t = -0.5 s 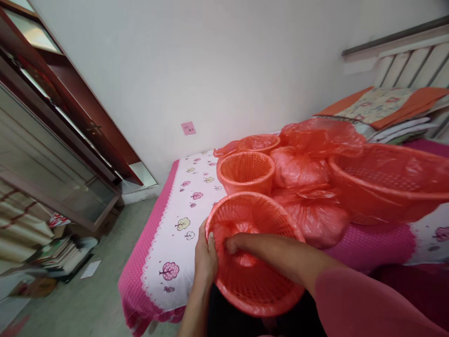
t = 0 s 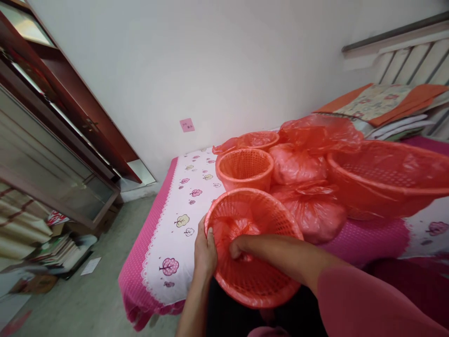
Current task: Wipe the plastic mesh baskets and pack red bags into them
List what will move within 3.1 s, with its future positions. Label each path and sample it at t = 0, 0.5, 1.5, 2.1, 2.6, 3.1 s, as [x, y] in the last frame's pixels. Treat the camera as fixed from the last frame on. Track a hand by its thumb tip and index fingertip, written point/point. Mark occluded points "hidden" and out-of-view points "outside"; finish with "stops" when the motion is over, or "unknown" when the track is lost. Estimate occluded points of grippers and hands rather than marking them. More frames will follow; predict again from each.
pink plastic mesh basket: [253, 248] [246, 245] [241, 234] [240, 233] stops
red plastic liner bag: [246, 243] [243, 244] [242, 238] [242, 237] stops
left hand: [209, 227]/[208, 215] [204, 226]/[203, 215] [201, 220]/[203, 212] stops

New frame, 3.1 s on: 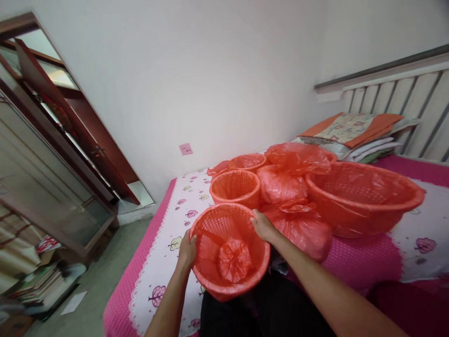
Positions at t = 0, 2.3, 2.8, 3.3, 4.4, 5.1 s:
pink plastic mesh basket: [230, 251] [226, 250] [226, 251] hidden [213, 261] hidden
red plastic liner bag: [232, 256] hidden hidden hidden [203, 261] hidden
right hand: [252, 217]/[249, 218] [275, 255]/[265, 241] [270, 256]/[264, 240] [275, 257]/[269, 243] [282, 298]/[276, 298] [281, 293]/[285, 307]

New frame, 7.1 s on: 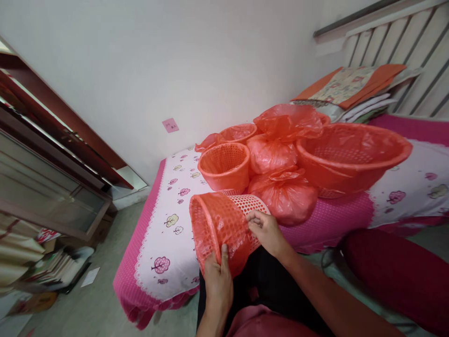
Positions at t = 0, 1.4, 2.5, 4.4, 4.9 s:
red plastic liner bag: [219, 232] [221, 233] [214, 239] [205, 243] [211, 245]
right hand: [248, 223]/[246, 224] [249, 224]/[250, 224] [238, 242]/[238, 244] [247, 227]/[237, 217] [254, 235]/[247, 227]

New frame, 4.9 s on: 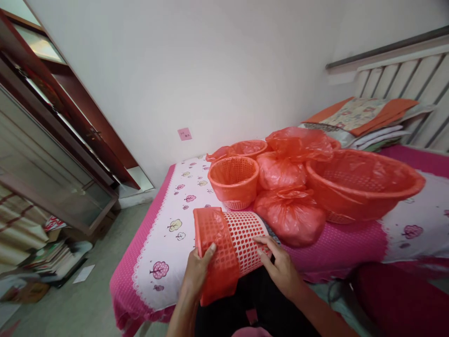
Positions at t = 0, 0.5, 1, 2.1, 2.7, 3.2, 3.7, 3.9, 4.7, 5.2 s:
red plastic liner bag: [217, 253] [221, 247] [222, 246] [225, 249] [227, 248] [227, 249] [226, 249] [226, 249] [225, 246] [213, 245]
left hand: [217, 243]/[218, 247] [226, 250]/[231, 254] unknown
right hand: [260, 249]/[253, 240] [245, 253]/[244, 257] [244, 250]/[246, 254] [247, 246]/[249, 247] [256, 243]/[254, 247] [257, 247]/[254, 246] [256, 251]/[257, 253] [253, 258]/[258, 260] [258, 236]/[253, 235] [244, 239]/[236, 225]

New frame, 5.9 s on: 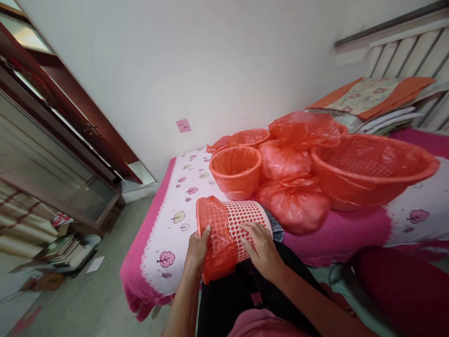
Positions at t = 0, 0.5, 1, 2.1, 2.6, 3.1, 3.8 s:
left hand: [213, 224]/[209, 236] [211, 228]/[208, 243] [211, 227]/[210, 241] [212, 230]/[212, 242] [212, 232]/[210, 246] [212, 239]/[213, 252] [211, 246]/[207, 238]
right hand: [243, 237]/[238, 228] [232, 240]/[235, 249] [225, 237]/[232, 244] [226, 224]/[230, 229] [228, 219]/[232, 228] [233, 220]/[236, 229] [242, 230]/[234, 218]

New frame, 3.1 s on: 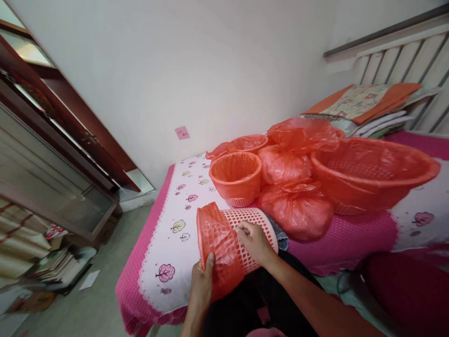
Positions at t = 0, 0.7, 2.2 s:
pink plastic mesh basket: [236, 243] [234, 244] [229, 238]
left hand: [215, 251]/[216, 264] [214, 259]/[210, 249] [216, 248]/[217, 253]
right hand: [236, 229]/[240, 238] [245, 240]/[236, 227] [227, 248]/[231, 249]

